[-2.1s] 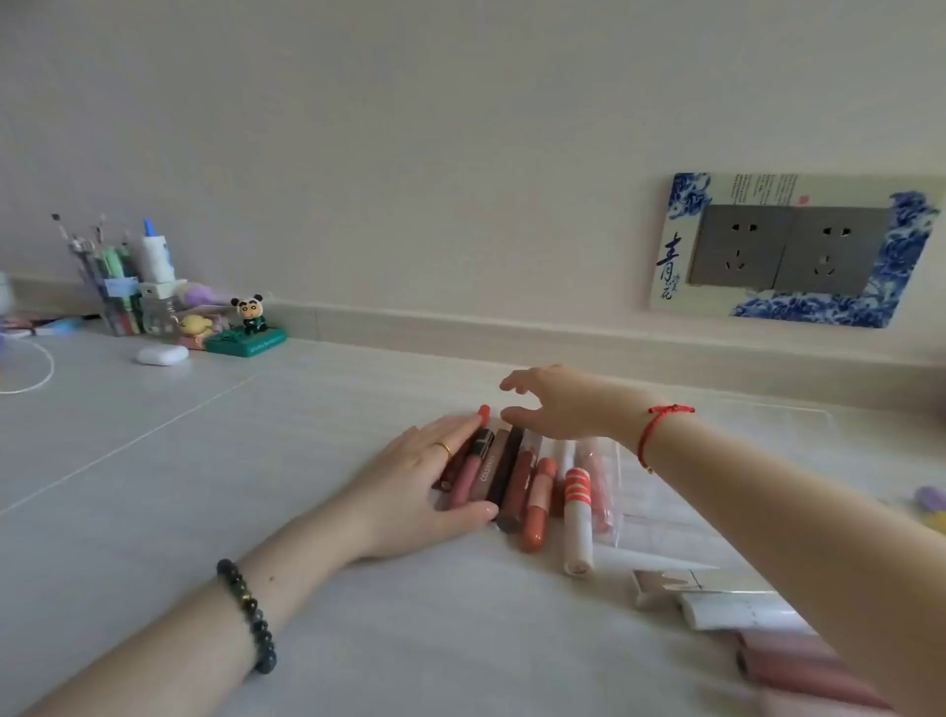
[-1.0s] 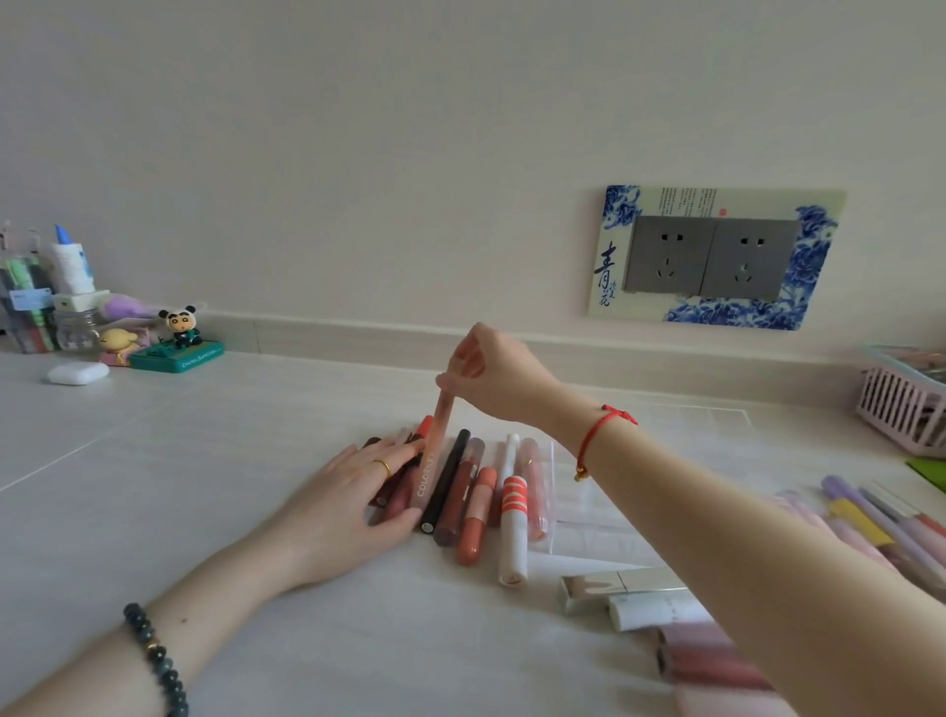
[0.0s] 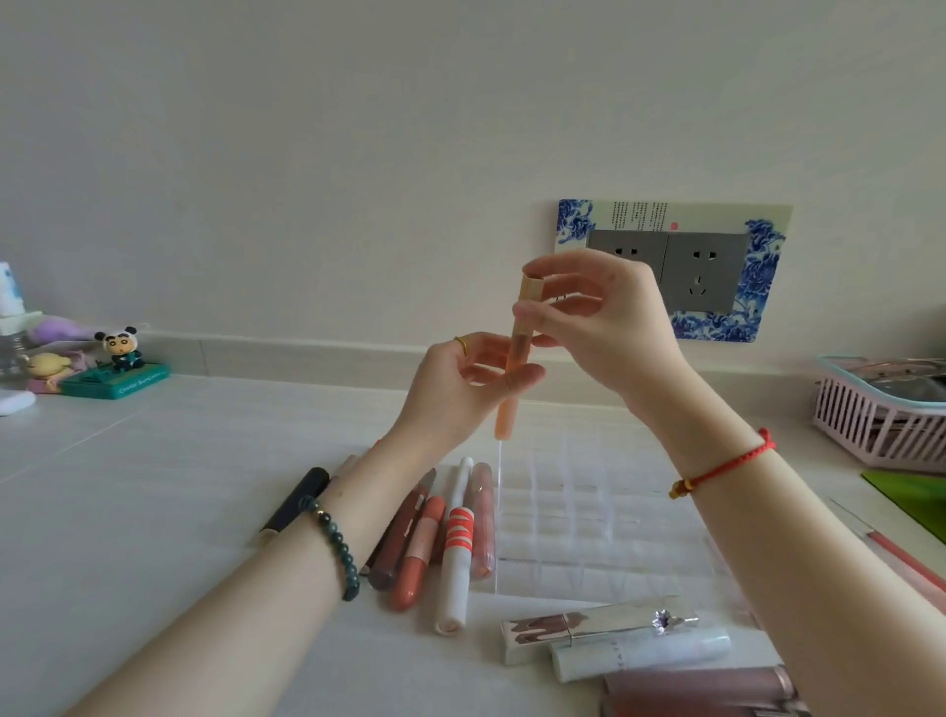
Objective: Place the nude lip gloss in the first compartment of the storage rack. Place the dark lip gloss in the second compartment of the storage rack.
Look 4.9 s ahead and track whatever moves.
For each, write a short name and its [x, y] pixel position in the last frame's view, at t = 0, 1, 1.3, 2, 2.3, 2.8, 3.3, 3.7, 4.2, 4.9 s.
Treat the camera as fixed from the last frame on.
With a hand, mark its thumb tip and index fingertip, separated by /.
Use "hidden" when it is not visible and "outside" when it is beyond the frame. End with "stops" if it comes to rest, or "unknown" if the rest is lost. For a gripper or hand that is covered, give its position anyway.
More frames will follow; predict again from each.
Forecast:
nude lip gloss with beige cap: [517, 359] [522, 402] stops
dark lip gloss with black cap: [385, 518] [385, 518] [385, 518] [385, 518] [385, 518] [385, 518] [385, 518] [380, 476] [479, 333] [582, 333]
left hand: [545, 367]/[532, 357] [532, 402]/[528, 385] [531, 402]/[527, 383] [501, 343]/[501, 319] [407, 360]/[410, 335] [370, 533]/[373, 453] [377, 573]/[384, 472] [374, 558]/[374, 476] [484, 446]/[489, 393] [550, 312]/[537, 286]
right hand: [515, 308]/[520, 276] [513, 344]/[512, 323] [514, 345]/[513, 325] [525, 299]/[532, 256] [459, 318]/[458, 269] [378, 447]/[378, 419] [386, 459]/[393, 441] [404, 411]/[385, 385] [506, 274]/[513, 210] [577, 285]/[579, 235]

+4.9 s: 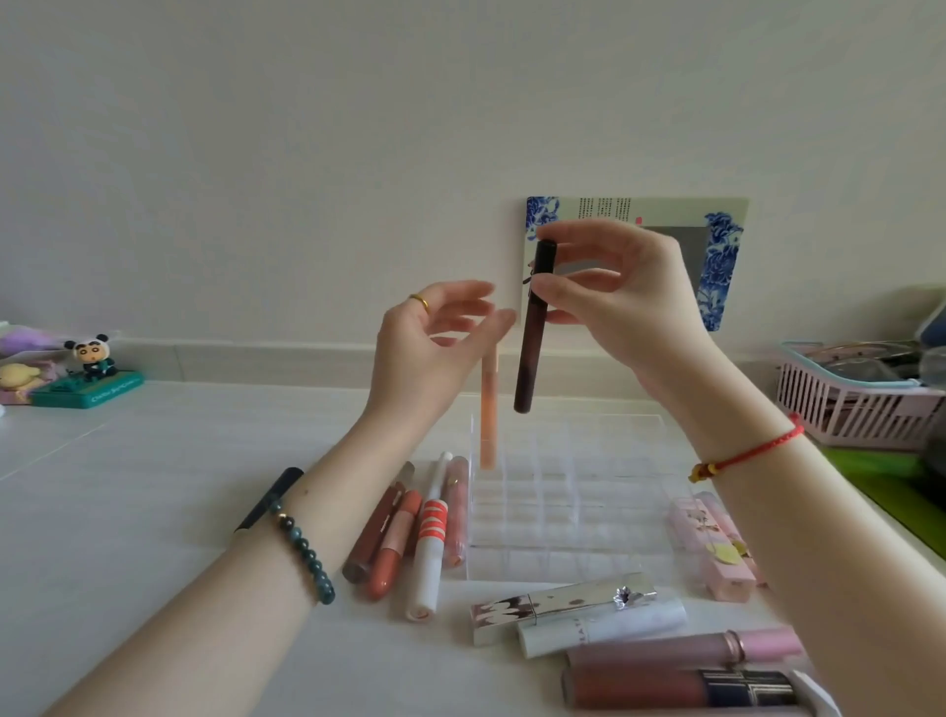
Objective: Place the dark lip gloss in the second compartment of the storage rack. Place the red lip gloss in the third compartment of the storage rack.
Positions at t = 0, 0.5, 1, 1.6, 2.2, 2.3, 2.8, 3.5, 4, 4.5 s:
dark lip gloss with black cap: [534, 327] [525, 381] [522, 392] [521, 391] [519, 392] [518, 393] [520, 385] stops
red lip gloss: [334, 480] [334, 480] [334, 480] [334, 480] [334, 480] [334, 480] [334, 480] [334, 480] [335, 494] [339, 446]
left hand: [511, 308]/[497, 283] [532, 390]/[516, 364] [532, 397]/[526, 380] [531, 397]/[527, 382] [528, 395]/[518, 363] [523, 389]/[509, 354] [363, 349]/[356, 325] [301, 525]/[299, 446] [305, 531]/[301, 448] [344, 546]/[332, 439]
right hand: [534, 281]/[534, 233] [522, 340]/[516, 304] [517, 350]/[513, 318] [520, 350]/[514, 318] [517, 358]/[514, 314] [518, 351]/[517, 306] [472, 312]/[462, 267] [348, 433]/[356, 413] [347, 441]/[371, 448] [339, 392]/[349, 347]

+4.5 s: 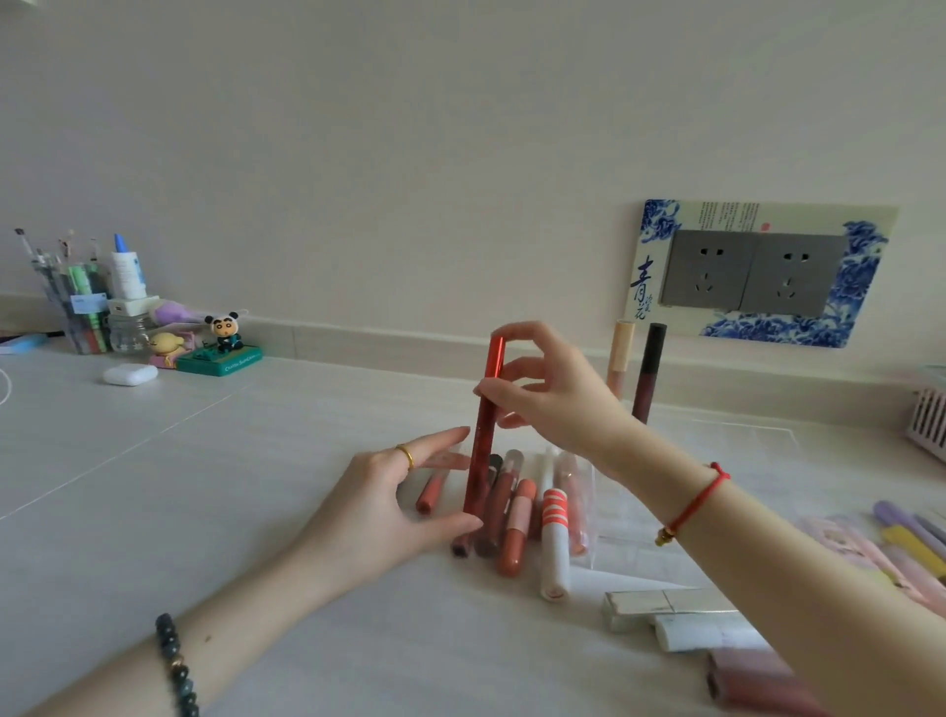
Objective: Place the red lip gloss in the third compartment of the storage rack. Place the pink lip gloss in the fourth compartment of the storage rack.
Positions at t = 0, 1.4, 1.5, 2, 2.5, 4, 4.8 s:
red lip gloss: [483, 427] [700, 377] [698, 384] [688, 398] stops
left hand: [482, 521]/[470, 421] [687, 420]/[695, 373] [687, 423]/[697, 377] [679, 417]/[689, 382] [672, 413]/[681, 381] [747, 617]/[777, 583] [755, 670]/[808, 607]
right hand: [479, 378]/[487, 337] [693, 354]/[703, 300] [691, 358]/[698, 307] [681, 375]/[688, 322] [678, 385]/[682, 327] [859, 521]/[819, 454] [926, 686]/[859, 631]

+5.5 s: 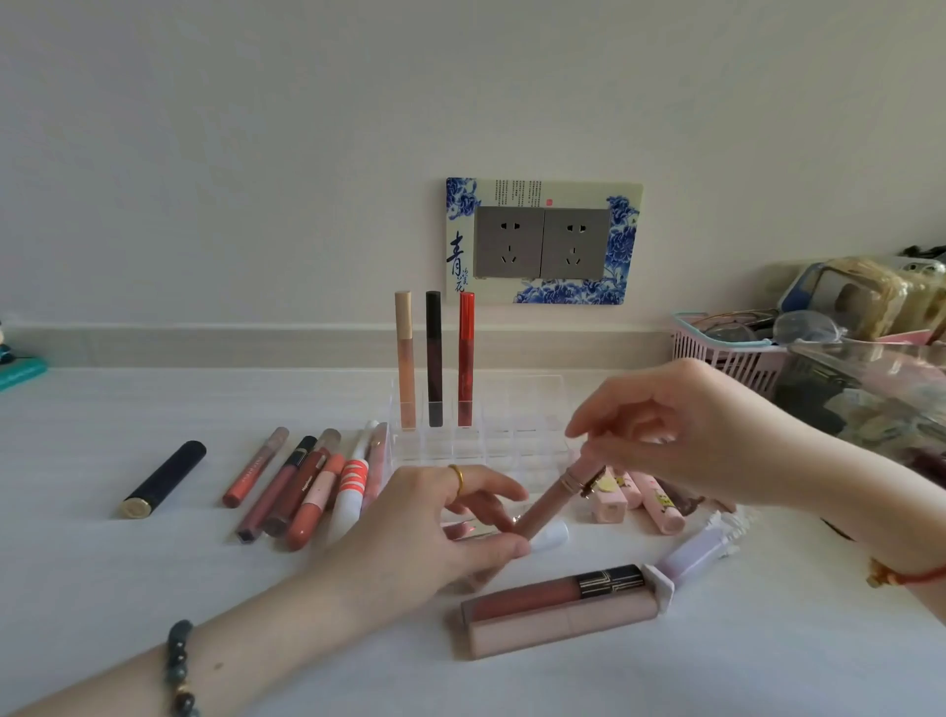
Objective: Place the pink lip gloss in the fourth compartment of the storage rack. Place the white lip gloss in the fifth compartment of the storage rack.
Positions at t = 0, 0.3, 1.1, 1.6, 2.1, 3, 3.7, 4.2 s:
pink lip gloss with charm: [550, 506] [552, 425] [509, 311] [497, 351] [495, 356] stops
left hand: [536, 547]/[538, 504] [560, 470]/[550, 448] [478, 343]/[486, 316] [405, 291]/[435, 289] [349, 301]/[367, 292] [326, 295]/[345, 281] [252, 305]/[270, 287] [287, 466]/[293, 424]
right hand: [584, 452]/[564, 443] [541, 348]/[538, 336] [510, 269]/[513, 238] [490, 312]/[492, 280] [487, 326]/[490, 286] [487, 335]/[487, 282] [401, 340]/[379, 283] [318, 416]/[292, 389]

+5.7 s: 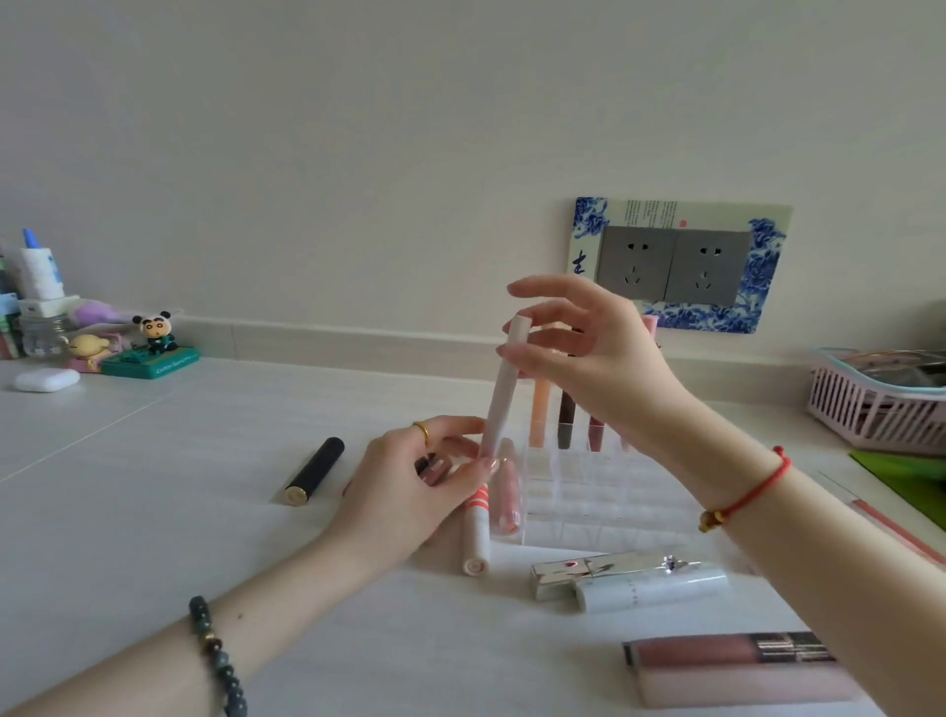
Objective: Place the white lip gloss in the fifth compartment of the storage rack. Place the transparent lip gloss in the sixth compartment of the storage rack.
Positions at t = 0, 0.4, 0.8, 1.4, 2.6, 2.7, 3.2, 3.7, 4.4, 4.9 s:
slim white lip gloss: [503, 393] [618, 340] [703, 330] [671, 388] [682, 388] stops
transparent silvery square lip gloss: [616, 572] [616, 572] [616, 572] [616, 572] [616, 572] [616, 572] [616, 572] [619, 571] [736, 481] [769, 410]
left hand: [498, 458]/[503, 433] [615, 411]/[592, 386] [526, 414]/[517, 380] [534, 442]/[525, 401] [541, 415]/[525, 372] [542, 407]/[532, 367] [588, 591]/[585, 579] [587, 594]/[585, 580] [730, 459]/[741, 399] [728, 364]/[723, 320]
right hand: [504, 351]/[503, 292] [613, 323]/[611, 291] [698, 313]/[693, 279] [665, 370]/[657, 345] [716, 329]/[732, 265] [743, 312]/[761, 240] [721, 534]/[684, 466] [685, 594]/[638, 553] [717, 494]/[686, 440] [729, 411]/[720, 378]

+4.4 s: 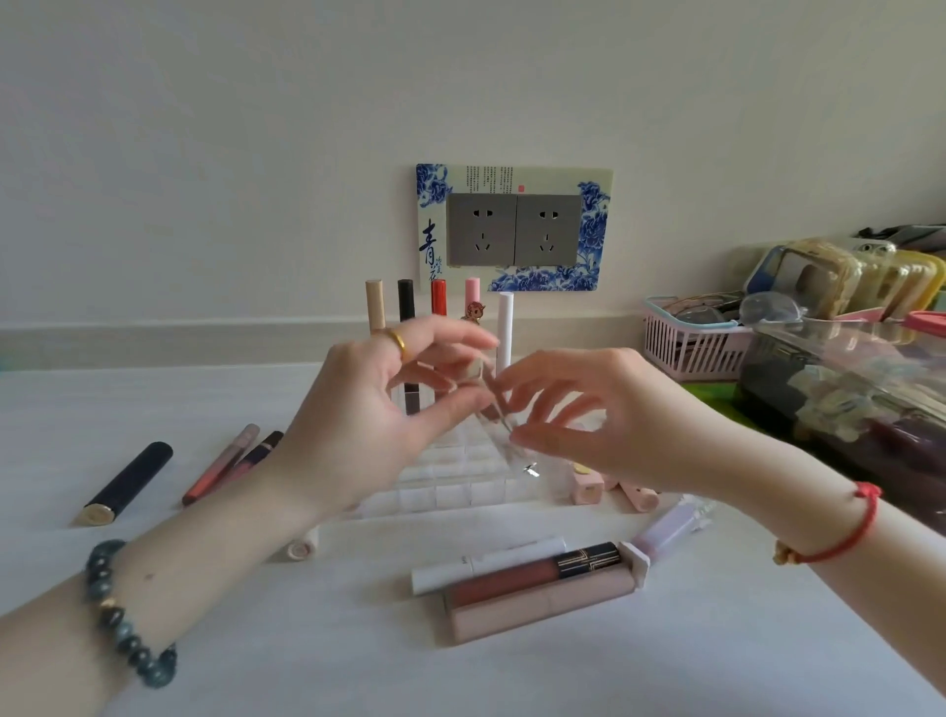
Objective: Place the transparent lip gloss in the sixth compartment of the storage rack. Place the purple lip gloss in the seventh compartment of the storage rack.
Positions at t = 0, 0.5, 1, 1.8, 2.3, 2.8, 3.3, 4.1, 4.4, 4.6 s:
transparent silvery square lip gloss: [503, 421] [543, 353] [545, 304] [531, 347] [535, 344] [557, 344] stops
pale purple lip gloss with ornate cap: [668, 529] [668, 529] [668, 529] [668, 529] [668, 529] [668, 529] [687, 524] [699, 475] [650, 318] [535, 278]
left hand: [499, 402]/[506, 344] [518, 315]/[511, 273] [528, 383]/[522, 320] [523, 403]/[528, 338] [523, 387]/[518, 331] [702, 530]/[696, 456] [690, 561]/[683, 498] [691, 518]/[696, 451] [621, 392]/[631, 340] [533, 358]/[522, 320]
right hand: [507, 437]/[482, 391] [528, 360]/[519, 330] [535, 302]/[541, 279] [522, 349]/[519, 331] [531, 337]/[533, 294] [659, 412]/[645, 378] [701, 524]/[678, 469] [736, 442]/[720, 426] [685, 282]/[694, 221] [554, 243]/[561, 179]

